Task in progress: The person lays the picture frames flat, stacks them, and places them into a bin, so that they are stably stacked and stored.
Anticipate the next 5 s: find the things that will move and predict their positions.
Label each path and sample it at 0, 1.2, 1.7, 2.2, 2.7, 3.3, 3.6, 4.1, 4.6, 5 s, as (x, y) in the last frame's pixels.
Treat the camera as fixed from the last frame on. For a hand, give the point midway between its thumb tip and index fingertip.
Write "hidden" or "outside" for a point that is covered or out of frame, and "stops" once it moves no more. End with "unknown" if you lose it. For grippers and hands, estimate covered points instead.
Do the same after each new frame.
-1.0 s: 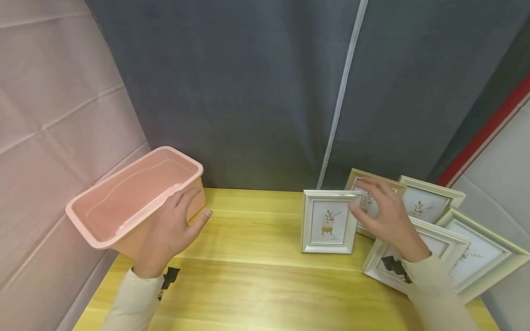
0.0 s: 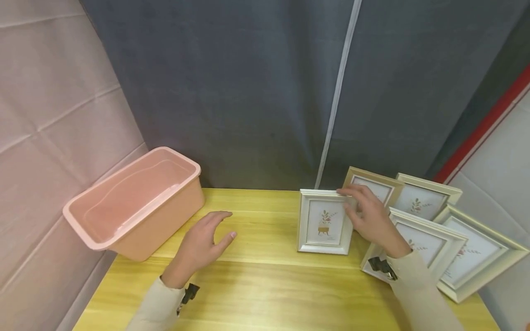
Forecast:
white picture frame: (325, 222) (303, 238) (293, 253) (294, 251) (293, 240) (286, 238) (282, 242) (281, 248) stops
left hand: (232, 225) (270, 241) (274, 250) (268, 255) (256, 246) (251, 244) (247, 241) (246, 241) (245, 236) (247, 236)
right hand: (342, 199) (328, 213) (322, 225) (324, 226) (328, 222) (321, 231) (316, 239) (309, 240) stops

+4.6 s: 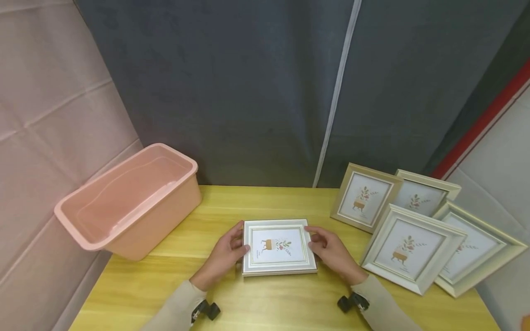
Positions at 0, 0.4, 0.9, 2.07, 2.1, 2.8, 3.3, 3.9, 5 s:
white picture frame: (409, 248) (409, 248) (409, 248) (409, 248) (409, 248) (409, 248) (409, 248) (408, 250) (400, 255)
right hand: (307, 237) (305, 240) (306, 241) (354, 227) (356, 227) (412, 214) (427, 213) (416, 219) (415, 225)

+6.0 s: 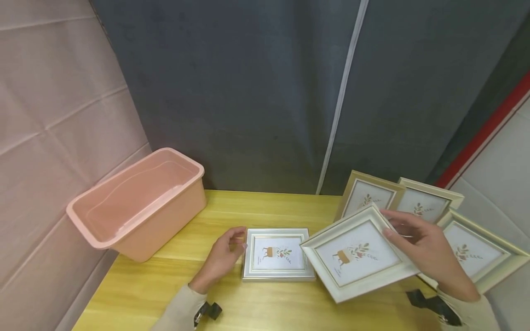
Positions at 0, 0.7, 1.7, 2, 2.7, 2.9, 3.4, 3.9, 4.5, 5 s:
white picture frame: (358, 254) (323, 256) (301, 251) (295, 247) (283, 238) (281, 241) (280, 244) stops
left hand: (245, 238) (274, 233) (272, 231) (263, 229) (251, 228) (249, 228) (248, 231) (248, 231) (250, 233) (250, 235)
right hand: (385, 223) (350, 221) (326, 218) (322, 216) (315, 220) (313, 222) (310, 227) (308, 231) (308, 233) (310, 236)

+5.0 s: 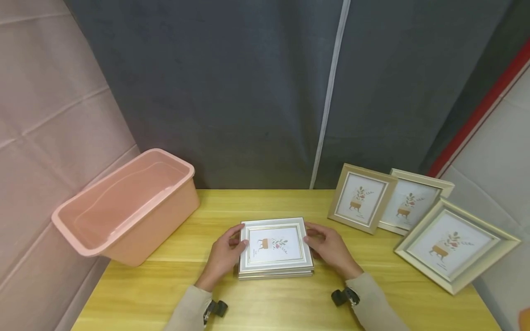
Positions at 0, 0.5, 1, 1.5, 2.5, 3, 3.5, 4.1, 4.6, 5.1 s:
cream picture frame with gold edge: (450, 245) (450, 245) (450, 245) (450, 245) (450, 245) (450, 245) (451, 247) (450, 249) (442, 254) (435, 255)
right hand: (305, 232) (307, 241) (328, 233) (364, 226) (433, 208) (466, 200) (475, 210) (476, 220) (463, 223) (458, 225)

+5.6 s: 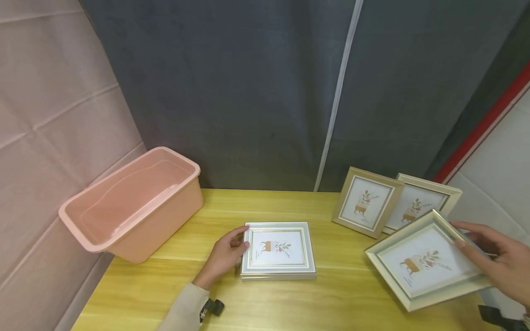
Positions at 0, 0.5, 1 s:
cream picture frame with gold edge: (426, 261) (403, 254) (373, 249)
right hand: (456, 231) (440, 225) (413, 223)

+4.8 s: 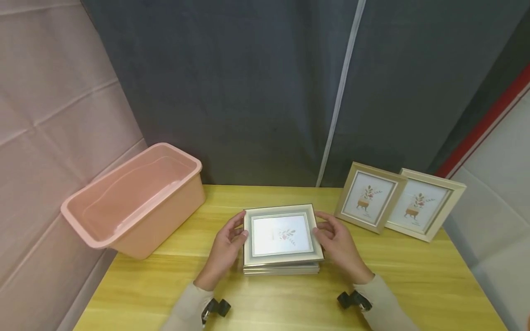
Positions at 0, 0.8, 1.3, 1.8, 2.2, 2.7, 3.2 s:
right hand: (314, 221) (312, 229) (312, 232) (314, 231) (316, 229) (334, 213) (357, 196)

